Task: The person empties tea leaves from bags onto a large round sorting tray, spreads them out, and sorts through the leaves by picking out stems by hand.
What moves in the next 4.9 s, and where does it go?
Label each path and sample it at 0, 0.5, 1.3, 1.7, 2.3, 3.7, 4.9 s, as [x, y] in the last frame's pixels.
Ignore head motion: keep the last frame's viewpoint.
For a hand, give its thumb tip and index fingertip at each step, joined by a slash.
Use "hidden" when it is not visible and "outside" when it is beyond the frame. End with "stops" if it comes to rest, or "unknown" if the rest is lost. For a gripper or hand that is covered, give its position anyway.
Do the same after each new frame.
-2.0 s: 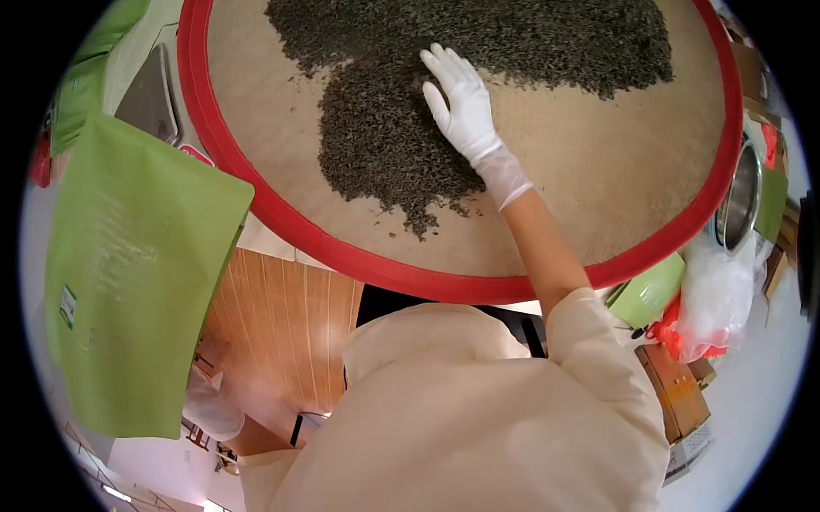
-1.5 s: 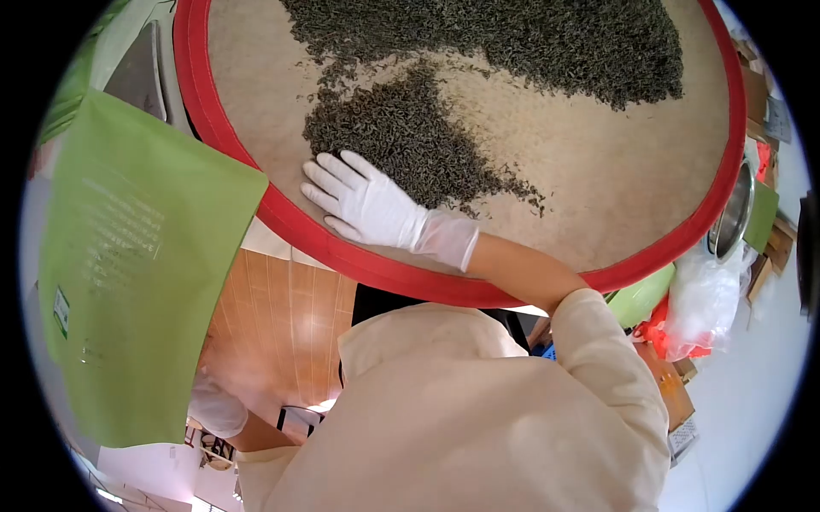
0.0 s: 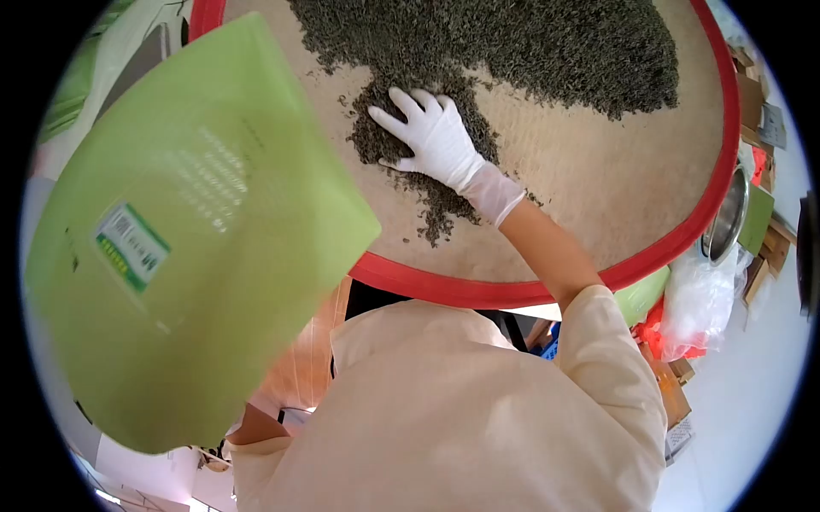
green foil-lined tea pouch: [192, 230] [279, 193] [393, 212] [344, 169] [215, 73] [339, 119] [214, 137]
small heap of dried tea leaves: [423, 143] [444, 157] [451, 226] [459, 328] [441, 153] [460, 318] [427, 180]
left hand: [147, 335]/[141, 318] [147, 225]/[145, 182] [336, 173]/[339, 108] [243, 139]/[252, 87] [99, 112]/[107, 88] [219, 108]/[239, 24] [100, 188]/[106, 147]
right hand: [397, 161]/[375, 108] [459, 152]/[454, 139] [396, 215]/[409, 162] [588, 323]/[553, 262] [416, 169]/[420, 145] [432, 290]/[463, 230] [419, 169]/[434, 133]

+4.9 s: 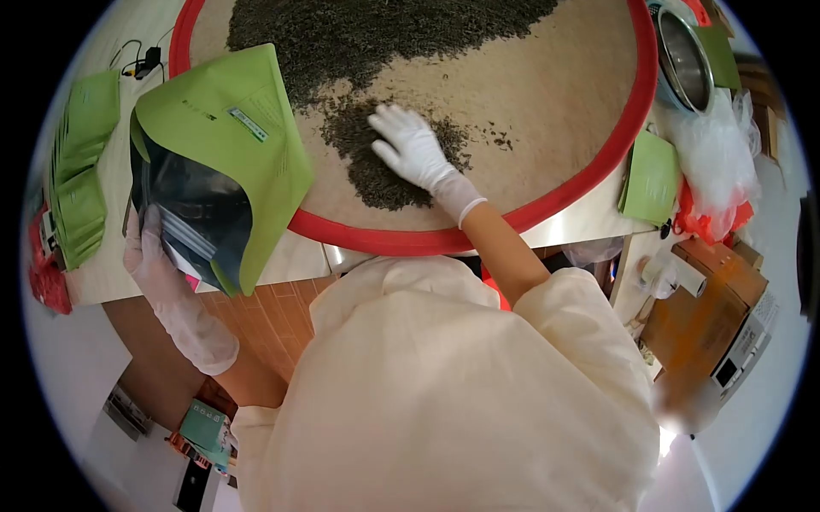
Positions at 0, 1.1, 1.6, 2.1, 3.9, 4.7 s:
green foil-lined tea pouch: [220, 166] [237, 158] [344, 141] [332, 152] [196, 177] [209, 171]
small heap of dried tea leaves: [391, 154] [408, 157] [374, 216] [374, 216] [377, 165] [383, 172]
left hand: [152, 211]/[150, 192] [165, 185]/[163, 167] [282, 128]/[285, 90] [273, 137]/[275, 102] [160, 237]/[138, 221] [141, 222]/[142, 207]
right hand: [379, 147]/[377, 117] [367, 169]/[368, 154] [426, 54]/[396, 51] [373, 132]/[344, 106] [377, 182]/[364, 159] [429, 215]/[438, 182]

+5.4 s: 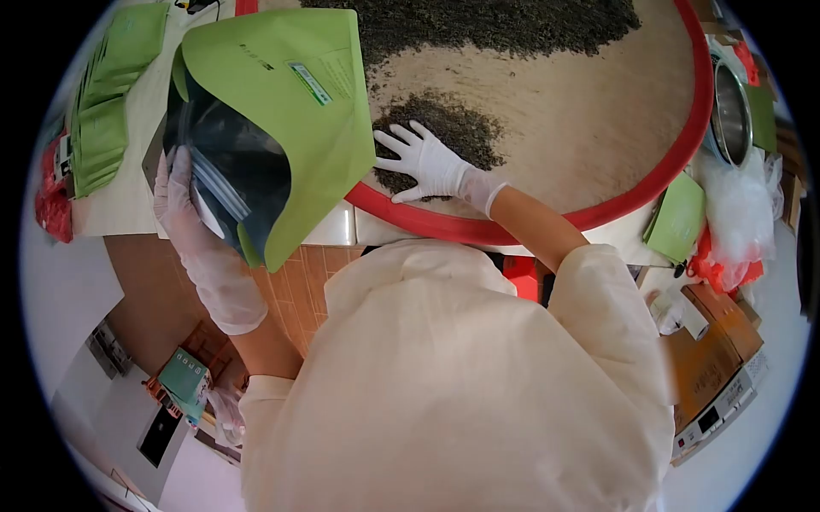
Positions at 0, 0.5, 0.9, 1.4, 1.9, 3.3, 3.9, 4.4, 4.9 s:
green foil-lined tea pouch: [269, 131] [330, 104] [422, 113] [415, 128] [283, 94] [271, 117] [255, 133] [280, 106] [394, 106]
small heap of dried tea leaves: [436, 143] [448, 150] [465, 213] [465, 213] [442, 144] [427, 134] [419, 121] [427, 129] [426, 190]
left hand: [181, 152]/[183, 138] [251, 96]/[248, 66] [366, 76]/[368, 45] [359, 76]/[362, 56] [196, 108]/[194, 100] [184, 147]/[185, 139] [168, 173]/[171, 156] [189, 120]/[191, 107] [327, 60]/[329, 39]
right hand: [398, 195]/[378, 157] [467, 138]/[464, 134] [548, 51]/[500, 42] [441, 127]/[434, 84] [444, 150]/[469, 122] [414, 121]/[432, 91] [367, 152]/[352, 108] [419, 139]/[417, 134] [544, 22]/[490, 14]

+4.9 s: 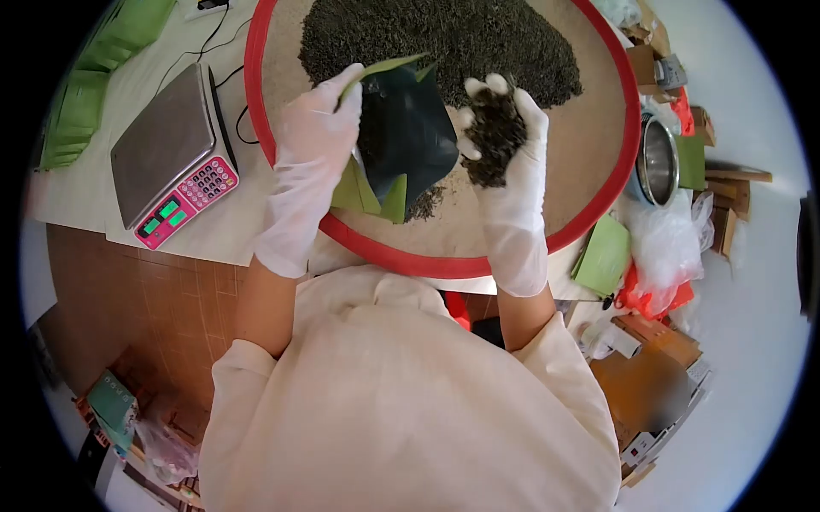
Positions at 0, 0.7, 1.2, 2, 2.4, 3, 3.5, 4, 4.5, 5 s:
green foil-lined tea pouch: [395, 138] [318, 98] [241, 121] [236, 128] [229, 137] [256, 123] [398, 136] [369, 119] [284, 110] [318, 101]
small heap of dried tea leaves: [420, 202] [420, 202] [399, 170] [387, 173] [387, 172] [383, 164] [392, 171] [409, 184] [379, 166] [387, 171]
left hand: [356, 89]/[356, 72] [253, 65]/[253, 66] [188, 110]/[185, 103] [190, 115]/[192, 106] [178, 134]/[184, 120] [199, 102]/[194, 96] [374, 84]/[377, 65] [311, 76]/[314, 61] [213, 73]/[213, 64] [240, 63]/[240, 53]
right hand: [521, 95]/[488, 84] [465, 158]/[468, 138] [363, 137]/[389, 115] [378, 184]/[386, 156] [347, 216]/[340, 177] [389, 151]/[386, 158] [516, 60]/[483, 72] [483, 92]/[466, 77] [377, 178]/[376, 155] [405, 157]/[403, 150]

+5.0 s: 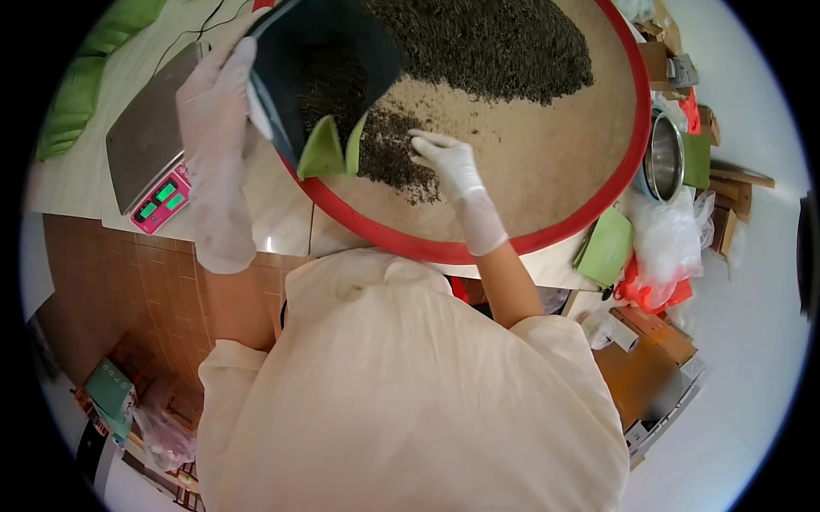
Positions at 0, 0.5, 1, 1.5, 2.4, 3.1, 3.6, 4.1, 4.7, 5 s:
green foil-lined tea pouch: [323, 79] [379, 108] [97, 133] [101, 144] [119, 139] [119, 139] hidden hidden hidden hidden
small heap of dried tea leaves: [395, 154] [390, 150] [387, 147] [342, 158] stops
left hand: [247, 37]/[246, 27] [326, 40]/[335, 24] [51, 237]/[42, 222] [58, 177]/[62, 166] [229, 214]/[233, 198] [382, 196]/[381, 186] [403, 193]/[406, 184] [429, 197]/[436, 188] [449, 188]/[453, 187] [393, 188]/[390, 180]
right hand: [416, 140]/[413, 132] [407, 69]/[403, 40] [428, 157]/[455, 135] [346, 139]/[338, 115] [449, 98]/[451, 71] [455, 147]/[458, 122] [459, 201]/[466, 197] [473, 198]/[474, 200] [479, 191]/[480, 191] [482, 144]/[477, 135]

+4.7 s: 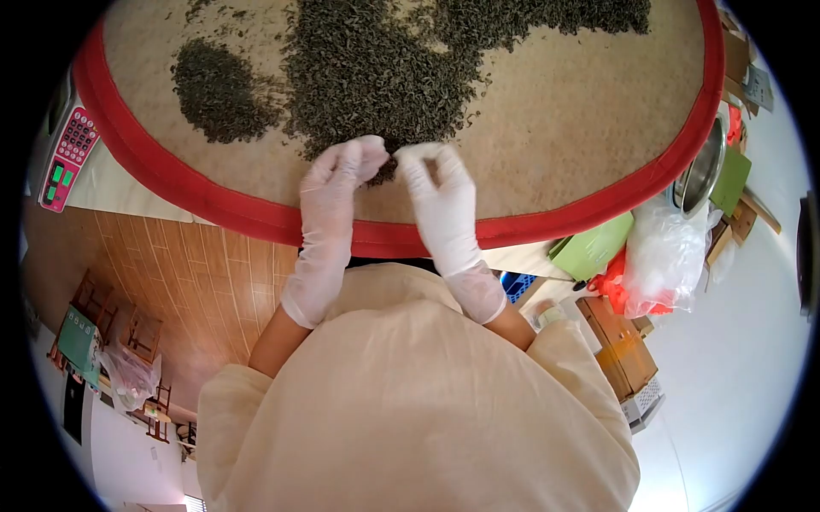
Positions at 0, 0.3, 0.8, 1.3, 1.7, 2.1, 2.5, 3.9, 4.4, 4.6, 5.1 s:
left hand: [355, 146]/[369, 140] [258, 146]/[266, 127] [215, 158]/[218, 135] [224, 161]/[230, 136] [228, 157]/[240, 132] [223, 129]/[270, 98] [227, 128]/[268, 99] [221, 147]/[227, 118] [233, 147]/[243, 116] [238, 144]/[258, 115] [258, 136]/[298, 117]
right hand: [412, 154]/[414, 152] [438, 68]/[435, 52] [479, 116]/[475, 106] [329, 58]/[321, 44] [284, 55]/[284, 48] [278, 119]/[274, 111] outside [299, 89]/[310, 82] [337, 70]/[313, 82] [336, 71]/[310, 85] [291, 145]/[282, 118]

